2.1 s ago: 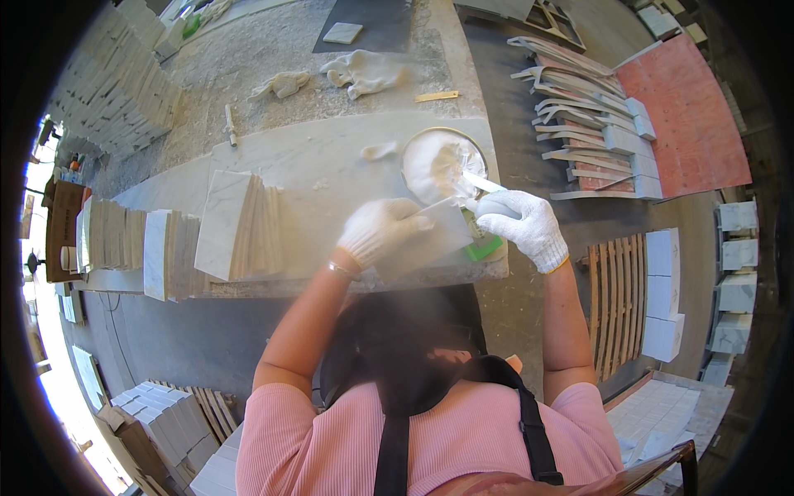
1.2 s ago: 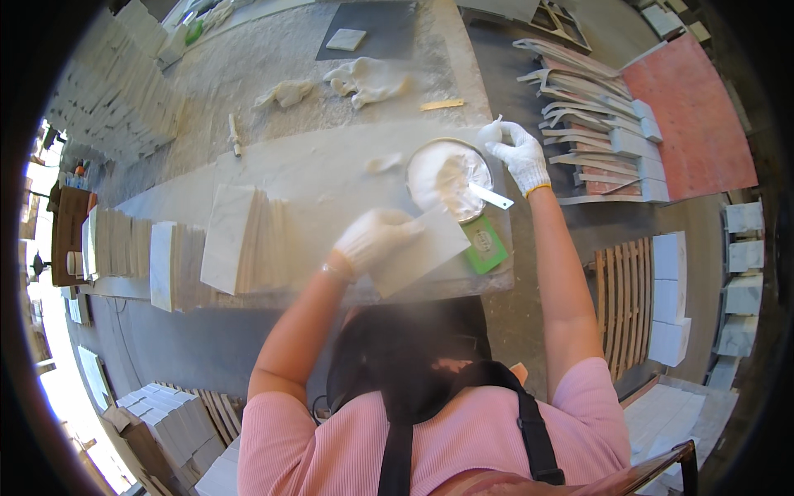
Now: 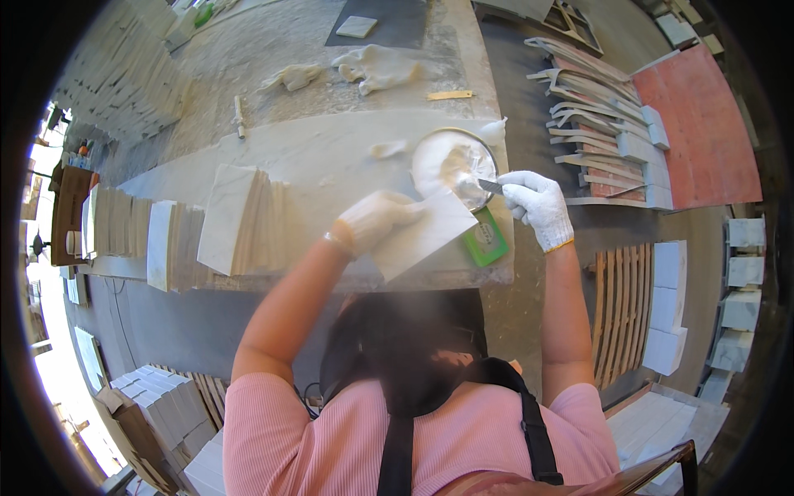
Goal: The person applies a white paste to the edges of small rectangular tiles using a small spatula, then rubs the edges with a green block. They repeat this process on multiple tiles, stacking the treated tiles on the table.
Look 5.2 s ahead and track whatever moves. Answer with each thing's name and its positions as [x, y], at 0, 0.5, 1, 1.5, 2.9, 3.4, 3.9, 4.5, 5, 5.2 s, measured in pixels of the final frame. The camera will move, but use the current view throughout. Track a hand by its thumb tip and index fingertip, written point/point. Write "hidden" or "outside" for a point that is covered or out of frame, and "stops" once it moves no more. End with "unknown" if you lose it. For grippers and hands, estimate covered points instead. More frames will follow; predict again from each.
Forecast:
white rectangular marble tile: [424, 233] [429, 228] [429, 217] [384, 281] [394, 247] [389, 248] [391, 249] [399, 263] [396, 273] [394, 272]
small flat metal spatula: [493, 187] [480, 180] [507, 196] [441, 271] [410, 256] [403, 256] [384, 262] [389, 287] [416, 275] [409, 274]
left hand: [420, 212]/[420, 219] [425, 204]/[427, 215] [418, 195]/[425, 206] [384, 255]/[381, 255] [373, 195]/[380, 192] [372, 204]/[371, 182] [390, 210]/[394, 189] [394, 247]/[392, 212] [404, 250]/[412, 215] [404, 248]/[414, 216]
right hand: [505, 188]/[497, 181] [504, 190]/[501, 174] [520, 221]/[525, 201] [462, 281]/[456, 272] [423, 268]/[422, 266] [415, 272]/[415, 265] [399, 277]/[396, 269] [407, 299]/[402, 294] [435, 285]/[433, 272] [429, 284]/[426, 270]

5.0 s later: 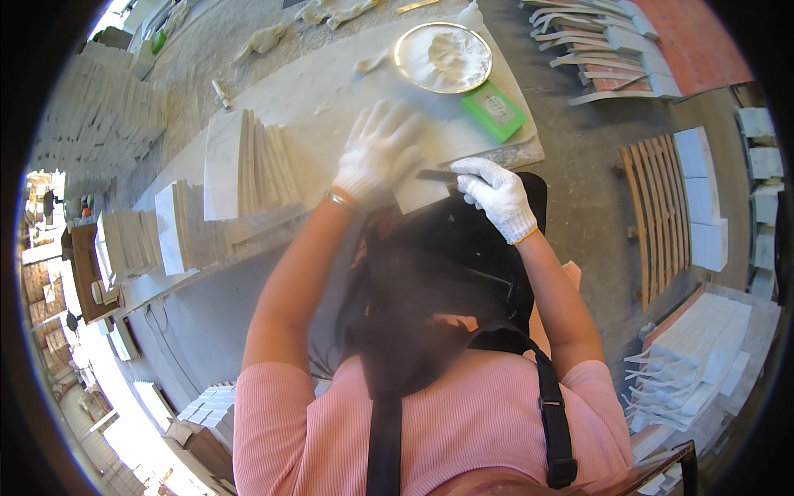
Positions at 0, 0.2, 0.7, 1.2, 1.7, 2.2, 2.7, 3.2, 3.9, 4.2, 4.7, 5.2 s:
white rectangular marble tile: [418, 180] [416, 180] [417, 179] [417, 179] [417, 180] [417, 180] [416, 179] [417, 180] [415, 177] [419, 175] [427, 167] [433, 152]
small flat metal spatula: [439, 176] [432, 177] [437, 187] [436, 187] [436, 186] [436, 183] [428, 189] [432, 194] [428, 195] [436, 201] [447, 191] [437, 176]
right hand: [463, 181]/[457, 168] [457, 183]/[449, 169] [466, 195]/[456, 181] [461, 198]/[454, 183] [463, 199]/[457, 183] [455, 201]/[453, 184] [449, 205]/[446, 188] [458, 197]/[451, 183] [450, 203]/[445, 192] [458, 206]/[451, 194] [455, 200]/[453, 195] [454, 182]/[454, 174]

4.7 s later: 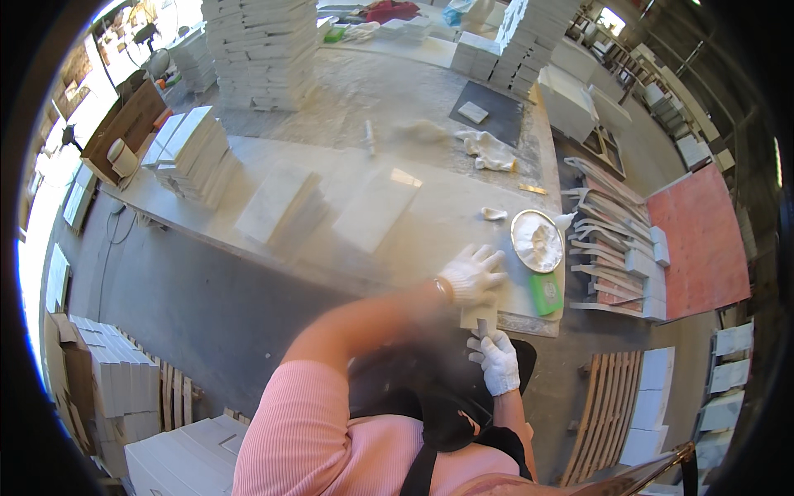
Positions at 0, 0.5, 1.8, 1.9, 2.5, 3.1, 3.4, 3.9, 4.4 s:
white rectangular marble tile: [479, 306] [490, 298] [482, 293] [482, 293] [485, 290] [487, 294] stops
small flat metal spatula: [483, 330] [484, 316] [495, 310] [495, 310] [491, 303] [501, 304] [501, 298] [505, 301] [507, 306]
left hand: [490, 301]/[504, 279] [490, 293]/[502, 280] [477, 284]/[487, 278] stops
right hand: [486, 339]/[484, 335] [494, 326]/[497, 321] [513, 314]/[509, 301] [513, 314]/[510, 302] [514, 313]/[508, 302] [513, 321]/[516, 307] stops

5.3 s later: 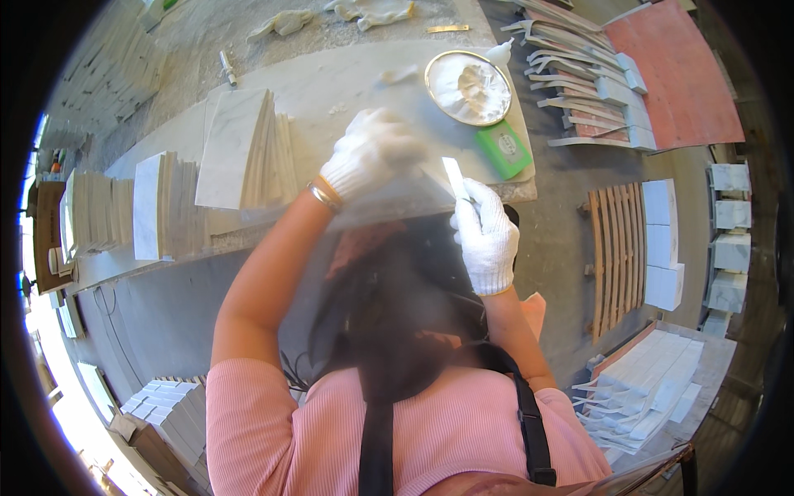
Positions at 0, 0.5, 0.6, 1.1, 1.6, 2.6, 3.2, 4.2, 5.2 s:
white rectangular marble tile: [427, 174] [431, 191] [430, 194] [430, 193] [435, 194] [423, 189] [417, 204] [406, 178] [419, 190]
small flat metal spatula: [455, 179] [498, 196] [496, 199] [451, 213] [516, 161] [496, 112] stops
green rubbing block: [504, 149] [504, 149] [504, 149] [504, 149] [504, 149] [493, 145] [460, 233] [453, 242] [472, 220]
left hand: [411, 168]/[417, 156] [437, 177]/[441, 166] [440, 177]/[446, 165] [423, 176]/[429, 157] [422, 190]/[426, 165] [427, 221]/[431, 225] [421, 224]/[426, 230] [403, 206]/[411, 206] [420, 224]/[422, 224]
right hand: [462, 202]/[466, 180] [513, 214]/[511, 198] [510, 215]/[507, 201] [471, 223]/[463, 208] [522, 186]/[527, 159] [485, 161]/[506, 131] [461, 241]/[465, 206] [444, 272]/[466, 210] [456, 248]/[486, 190]

